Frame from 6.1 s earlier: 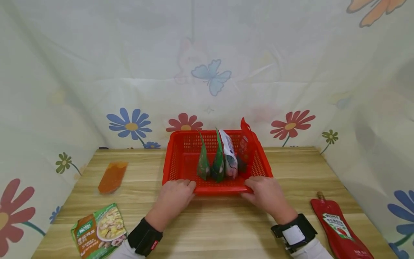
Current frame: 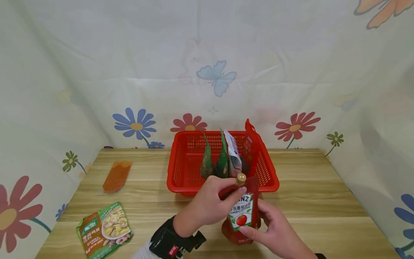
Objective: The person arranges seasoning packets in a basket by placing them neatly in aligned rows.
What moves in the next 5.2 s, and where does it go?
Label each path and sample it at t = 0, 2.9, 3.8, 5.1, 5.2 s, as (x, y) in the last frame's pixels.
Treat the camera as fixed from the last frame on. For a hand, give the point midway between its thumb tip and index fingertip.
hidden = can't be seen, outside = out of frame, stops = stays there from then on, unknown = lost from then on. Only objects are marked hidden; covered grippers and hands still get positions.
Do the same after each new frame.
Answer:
red Heinz ketchup pouch: (241, 211) (230, 183) (212, 196) (192, 157) (192, 157)
left hand: (249, 189) (234, 181) (216, 173) (197, 135) (198, 135)
right hand: (242, 207) (225, 198) (245, 190) (250, 192) (250, 191)

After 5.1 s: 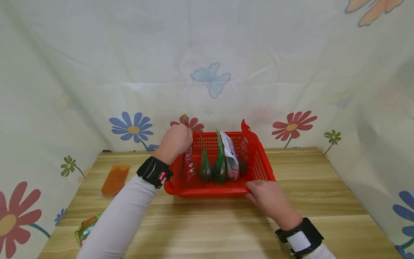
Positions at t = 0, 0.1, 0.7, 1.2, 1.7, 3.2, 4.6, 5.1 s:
left hand: (194, 136) (195, 137) (196, 139) (198, 146) (198, 152) (127, 162) (123, 170) (125, 169)

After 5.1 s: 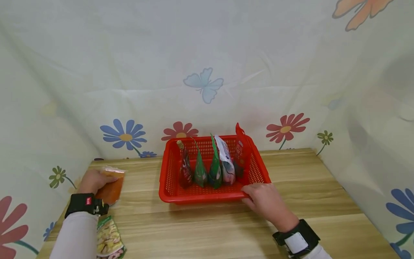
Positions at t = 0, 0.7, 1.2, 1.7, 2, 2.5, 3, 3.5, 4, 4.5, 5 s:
clear packet of orange sauce: (111, 186) (130, 175) (159, 184) (198, 192) (206, 193) (208, 186) (211, 174) (207, 178) (196, 179) (185, 180) (173, 175)
left hand: (118, 177) (136, 160) (164, 166) (202, 175) (209, 177) (200, 173) (215, 174) (218, 177) (202, 176) (189, 179) (173, 171)
right hand: (243, 195) (242, 195) (231, 196) (210, 197) (207, 199) (211, 194) (213, 189) (204, 198) (219, 197) (235, 195) (238, 194)

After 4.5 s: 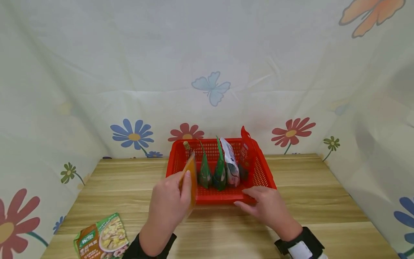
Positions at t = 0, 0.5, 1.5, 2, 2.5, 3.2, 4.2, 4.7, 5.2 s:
clear packet of orange sauce: (190, 180) (179, 174) (179, 164) (179, 166) (180, 170) (182, 179) (181, 164) stops
green and brown Knorr packet: (102, 239) (102, 239) (102, 239) (102, 239) (102, 239) (102, 239) (102, 239) (112, 236) (108, 238)
left hand: (194, 179) (179, 170) (182, 149) (183, 152) (189, 157) (188, 167) (152, 186) (131, 206) (117, 222)

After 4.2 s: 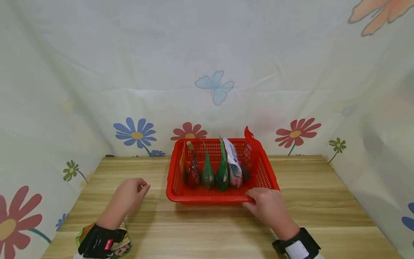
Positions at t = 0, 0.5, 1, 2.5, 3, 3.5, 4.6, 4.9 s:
green and brown Knorr packet: (115, 243) (111, 237) (107, 239) (123, 236) (159, 228) (190, 223) (210, 187) (212, 185)
left hand: (154, 185) (132, 205) (118, 221) (130, 222) (161, 219) (192, 213) (211, 183) (222, 182)
right hand: (244, 197) (244, 197) (243, 197) (244, 197) (237, 198) (208, 218) (216, 196) (211, 201)

